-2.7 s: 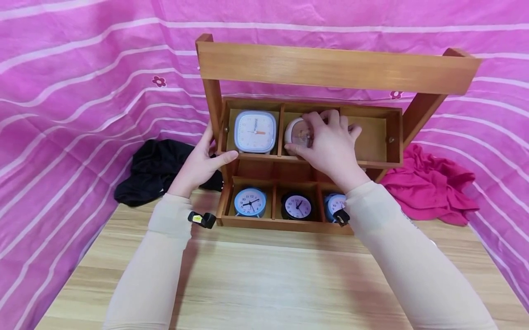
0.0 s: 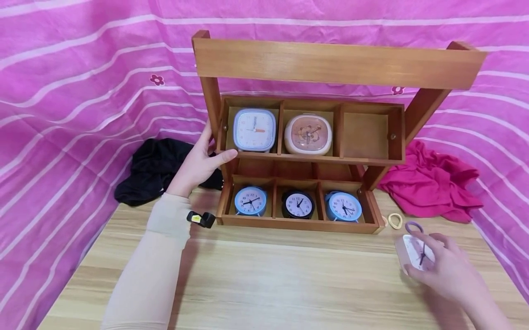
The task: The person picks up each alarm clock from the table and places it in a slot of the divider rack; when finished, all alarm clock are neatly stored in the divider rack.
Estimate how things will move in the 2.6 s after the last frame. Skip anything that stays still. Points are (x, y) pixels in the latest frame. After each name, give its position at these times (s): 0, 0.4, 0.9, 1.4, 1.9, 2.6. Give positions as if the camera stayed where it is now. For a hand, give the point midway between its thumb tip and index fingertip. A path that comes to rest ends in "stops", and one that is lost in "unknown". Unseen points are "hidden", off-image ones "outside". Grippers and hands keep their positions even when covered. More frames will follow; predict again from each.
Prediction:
white square alarm clock: (417, 254) (427, 235) (420, 196) (399, 150) (378, 135) (368, 136)
right hand: (408, 252) (420, 233) (409, 196) (386, 150) (367, 132) (357, 133)

